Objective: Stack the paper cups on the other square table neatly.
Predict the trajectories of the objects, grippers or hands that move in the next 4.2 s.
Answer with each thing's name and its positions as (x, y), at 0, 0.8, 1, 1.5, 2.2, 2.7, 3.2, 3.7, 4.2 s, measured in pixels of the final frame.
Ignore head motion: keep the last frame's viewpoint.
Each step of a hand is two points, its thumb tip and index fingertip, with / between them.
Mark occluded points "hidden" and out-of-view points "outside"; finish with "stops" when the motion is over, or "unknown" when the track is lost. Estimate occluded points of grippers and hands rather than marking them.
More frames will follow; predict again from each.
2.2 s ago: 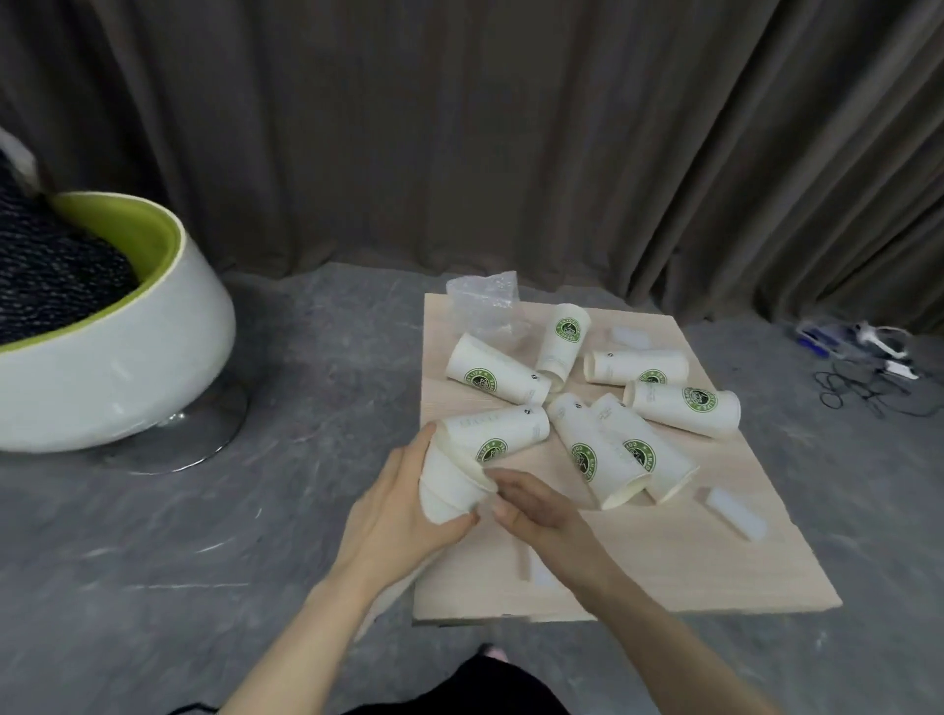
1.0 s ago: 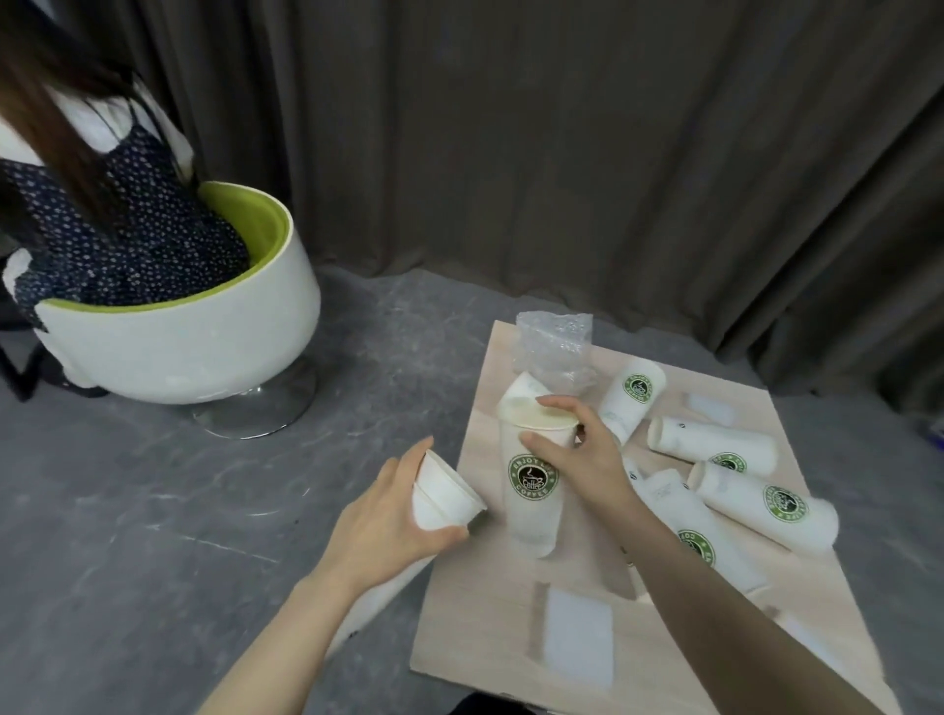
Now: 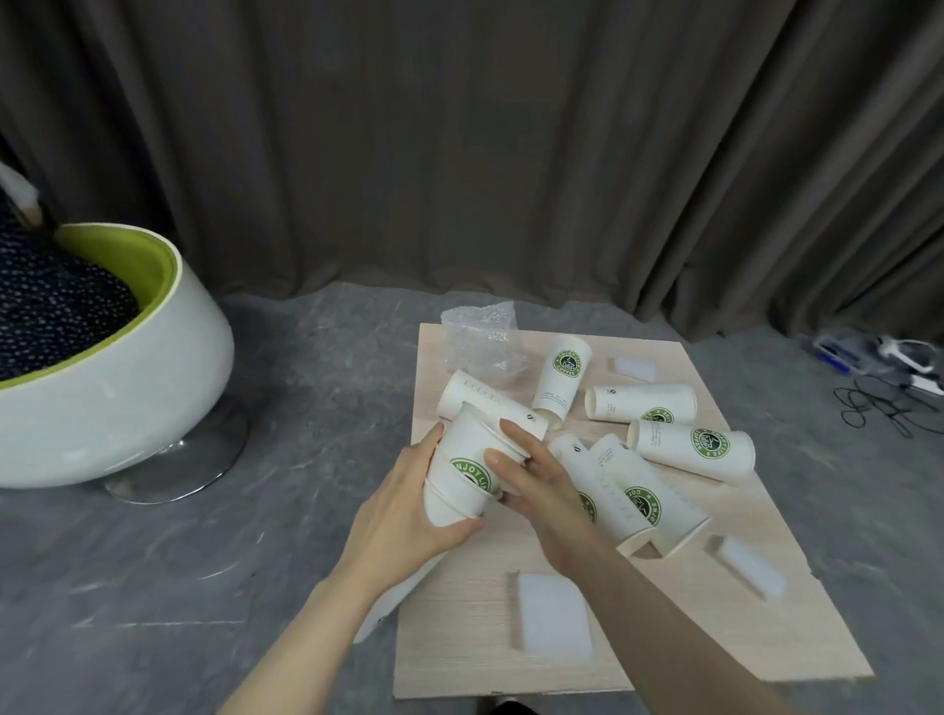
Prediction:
stack of white paper cups: (428, 538) (496, 536) (496, 537) (485, 546) (481, 517) (500, 527) (563, 525) (571, 497) (569, 498)
white paper cup with green logo: (597, 491) (596, 492) (590, 498) (604, 499) (619, 468) (602, 491) (582, 507) hidden hidden
left hand: (488, 528)/(452, 419) (552, 529)/(508, 423) (548, 530)/(506, 425) (540, 538)/(504, 430) (539, 537)/(523, 426) (556, 557)/(552, 438) (594, 564)/(570, 436) (599, 533)/(575, 423) (597, 528)/(567, 424)
right hand: (484, 457)/(495, 423) (605, 531)/(625, 499) (588, 560)/(607, 509) (590, 550)/(619, 493) (686, 489)/(695, 428) (640, 494)/(636, 435) (572, 524)/(597, 455) (652, 543)/(681, 487) (650, 571)/(673, 498)

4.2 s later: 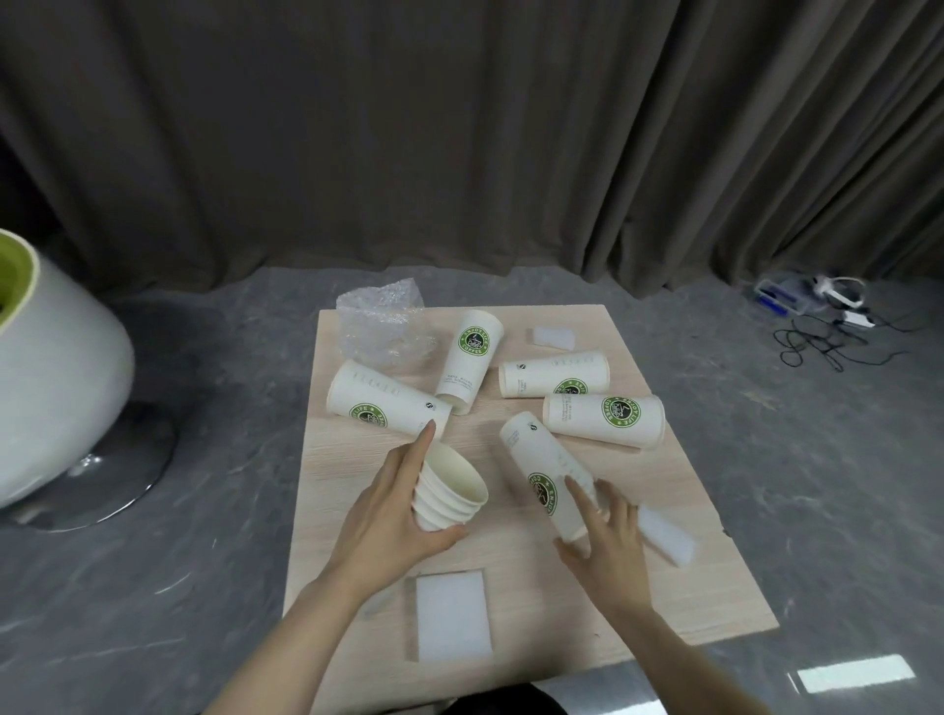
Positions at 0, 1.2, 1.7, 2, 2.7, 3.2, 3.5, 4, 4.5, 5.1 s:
stack of white paper cups: (435, 501) (405, 521) (394, 538) (425, 522) (476, 470) (472, 447) (471, 453) (473, 473) (410, 500) (385, 527)
white paper cup with green logo: (552, 476) (431, 544) (360, 589) (388, 566) hidden hidden hidden hidden hidden hidden
white paper cup with green logo: (605, 417) (605, 417) (605, 417) (605, 417) (605, 417) (606, 414) (608, 416) (588, 421) (574, 413) (475, 459)
left hand: (471, 529)/(429, 419) (447, 544)/(419, 428) (445, 563)/(427, 437) (470, 565)/(458, 432) (526, 496)/(499, 382) (517, 476)/(484, 372) (517, 480)/(484, 375) (518, 509)/(493, 392) (462, 528)/(433, 410) (450, 531)/(415, 419)
right hand: (554, 554)/(571, 478) (592, 469)/(596, 405) (520, 476)/(520, 416) (469, 501)/(479, 434) (591, 444)/(611, 395) (644, 440)/(636, 409) (654, 433)/(651, 402) (646, 428)/(642, 391) (641, 414)/(646, 376) (523, 451)/(508, 405)

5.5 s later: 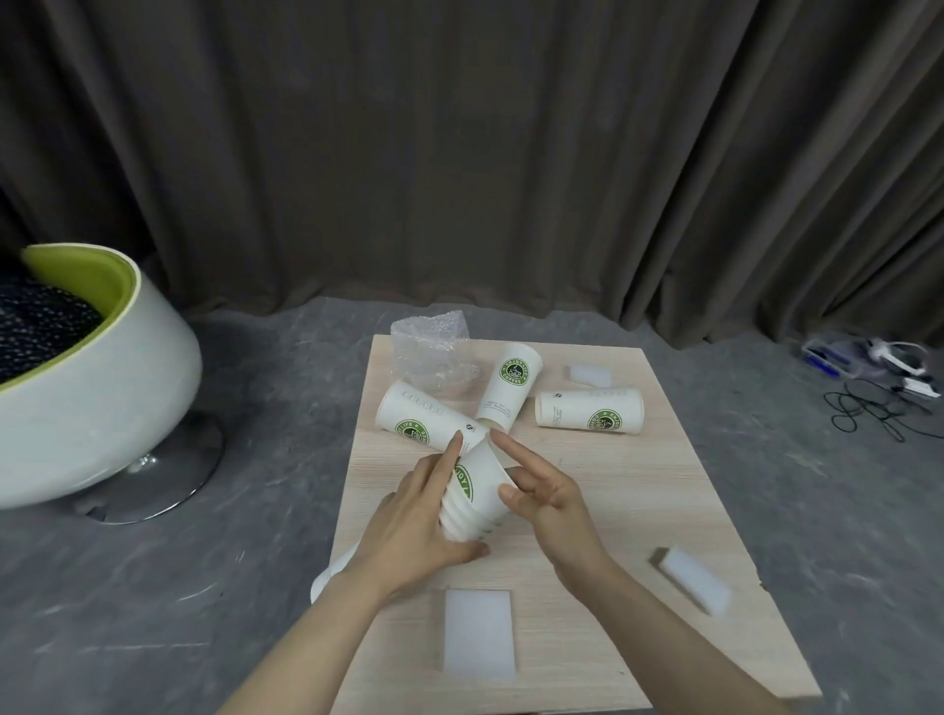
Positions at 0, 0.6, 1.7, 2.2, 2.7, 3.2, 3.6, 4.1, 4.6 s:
stack of white paper cups: (443, 523) (475, 477) (467, 466) (452, 465) (436, 469) (437, 462) (436, 441) (407, 450) (412, 485)
white paper cup with green logo: (590, 410) (590, 410) (609, 412) (563, 386) (483, 409) (469, 415) hidden hidden hidden
white paper cup with green logo: (509, 386) (509, 386) (509, 386) (509, 386) (509, 386) (509, 386) (509, 386) (506, 390) (539, 389)
left hand: (492, 548)/(456, 430) (515, 494)/(482, 388) (505, 481)/(476, 380) (491, 475)/(464, 375) (484, 475)/(451, 372) (488, 468)/(452, 368) (485, 432)/(440, 347) (452, 441)/(399, 359) (458, 468)/(409, 381)
right hand: (499, 491)/(489, 434) (573, 417)/(579, 374) (652, 408)/(644, 375) (621, 371)/(617, 335) (507, 406)/(494, 371) (479, 429)/(466, 388) (523, 369)/(520, 342) (514, 370)/(508, 351) (576, 370)/(560, 351)

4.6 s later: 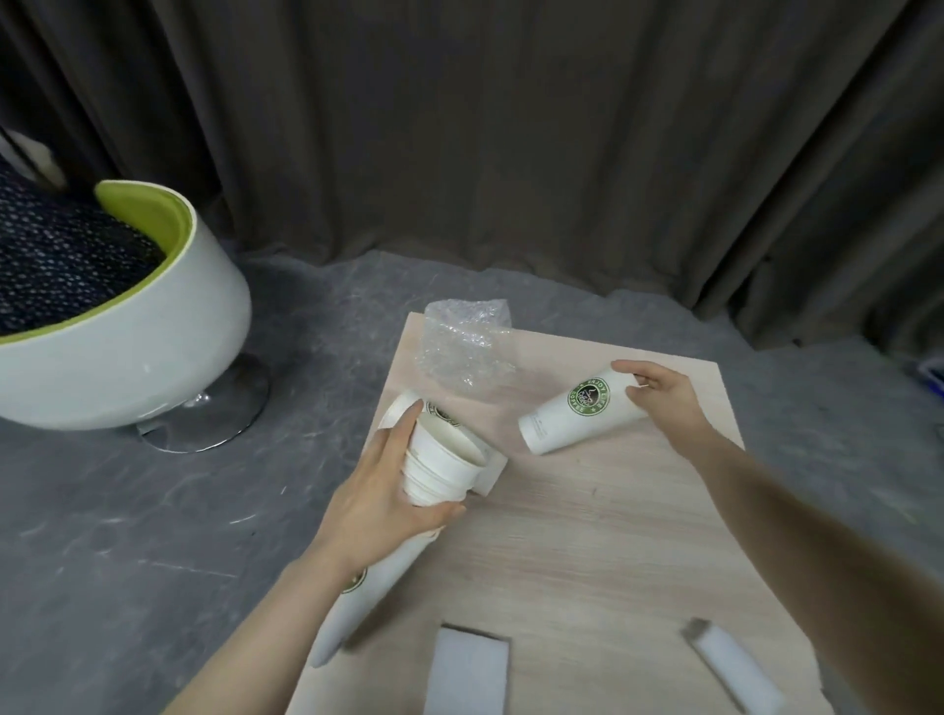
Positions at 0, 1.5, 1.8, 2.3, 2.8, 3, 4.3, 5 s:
stack of white paper cups: (406, 528) (328, 526) (259, 545) (195, 582) (241, 568) (276, 559) (407, 487) (431, 462)
white paper cup with green logo: (583, 410) (375, 452) hidden hidden hidden hidden hidden hidden
white paper cup with green logo: (450, 435) (450, 435) (450, 435) (438, 464) (472, 473) (483, 468) (570, 355) (497, 357)
left hand: (463, 514)/(420, 398) (390, 522)/(340, 404) (329, 518)/(257, 409) (273, 540)/(184, 434) (315, 532)/(238, 422) (345, 529)/(278, 414) (467, 496)/(444, 366) (499, 460)/(445, 318)
right hand: (632, 395)/(616, 368) (398, 448)/(383, 412) (416, 428)/(400, 384) (390, 451)/(379, 422) (421, 438)/(420, 426) (456, 426)/(459, 423) (644, 298)/(638, 257) (524, 369)/(513, 328)

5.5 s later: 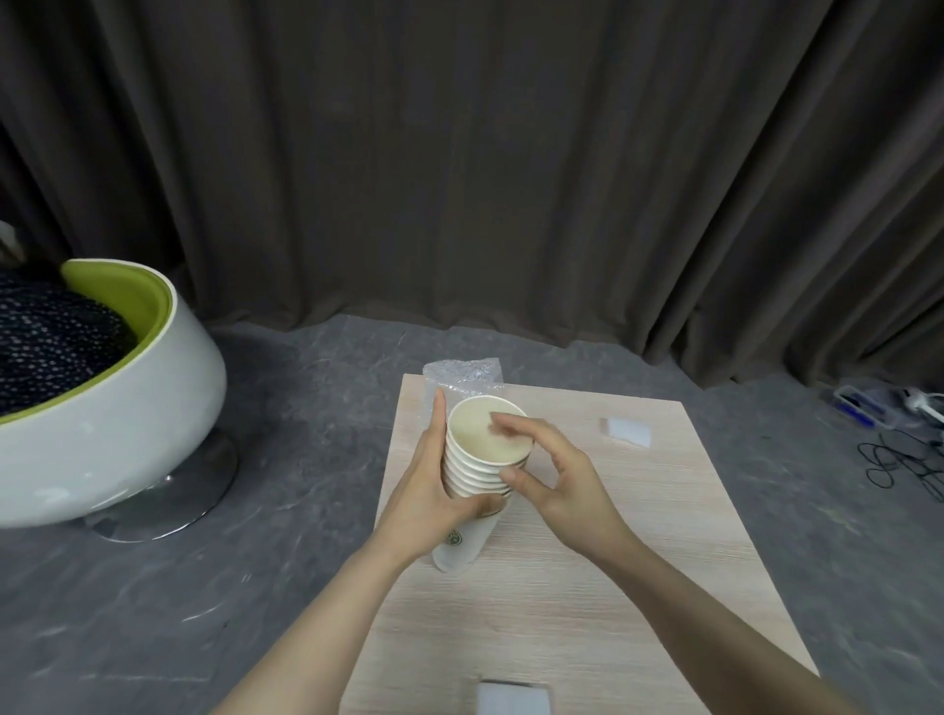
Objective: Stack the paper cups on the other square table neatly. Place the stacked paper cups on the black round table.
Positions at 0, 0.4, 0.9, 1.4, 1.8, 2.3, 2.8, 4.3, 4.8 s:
stack of white paper cups: (475, 479) (462, 479) (426, 450) (45, 463) hidden hidden hidden hidden hidden
left hand: (510, 498)/(436, 386) (475, 466)/(432, 393) (430, 430)/(398, 362) (146, 386)/(90, 301) unknown
right hand: (497, 467)/(492, 414) (484, 478)/(527, 409) (440, 449)/(487, 372) (204, 427)/(246, 295) outside unknown

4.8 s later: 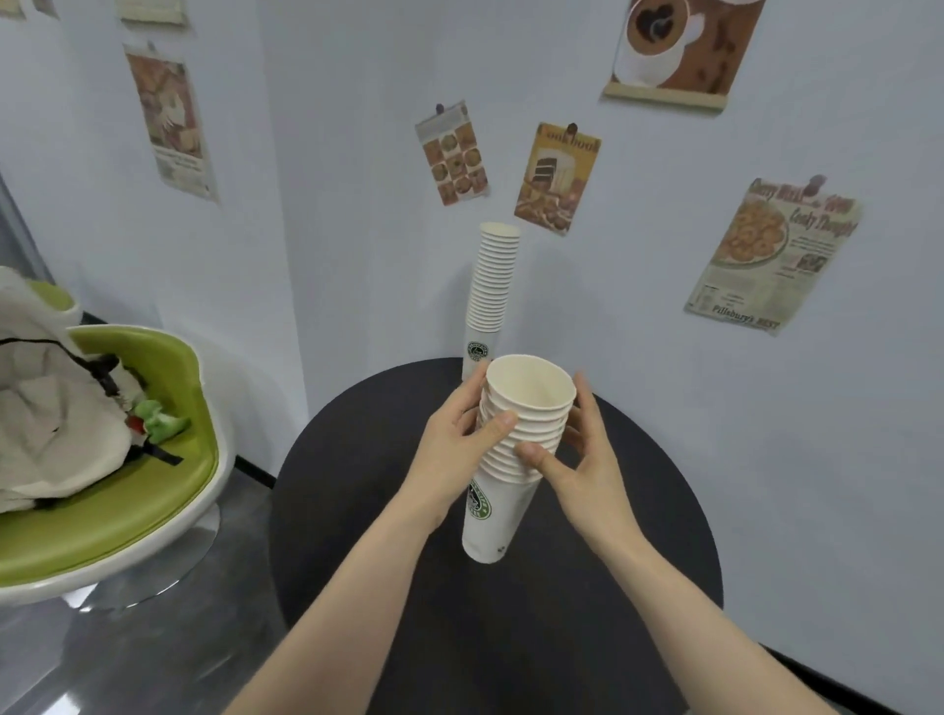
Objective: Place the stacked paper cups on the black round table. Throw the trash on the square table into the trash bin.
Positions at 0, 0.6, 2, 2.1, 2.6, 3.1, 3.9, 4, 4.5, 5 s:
stack of white paper cups: (510, 457) (515, 298) (521, 304) (522, 300) (539, 309) hidden hidden hidden hidden hidden
left hand: (518, 416)/(501, 362) (526, 299)/(521, 277) (531, 304)/(521, 284) (533, 307)/(525, 284) (643, 398)/(643, 392) unknown
right hand: (517, 441)/(574, 366) (518, 310)/(560, 284) (540, 319)/(571, 305) (552, 325)/(574, 313) (672, 430)/(697, 428) unknown

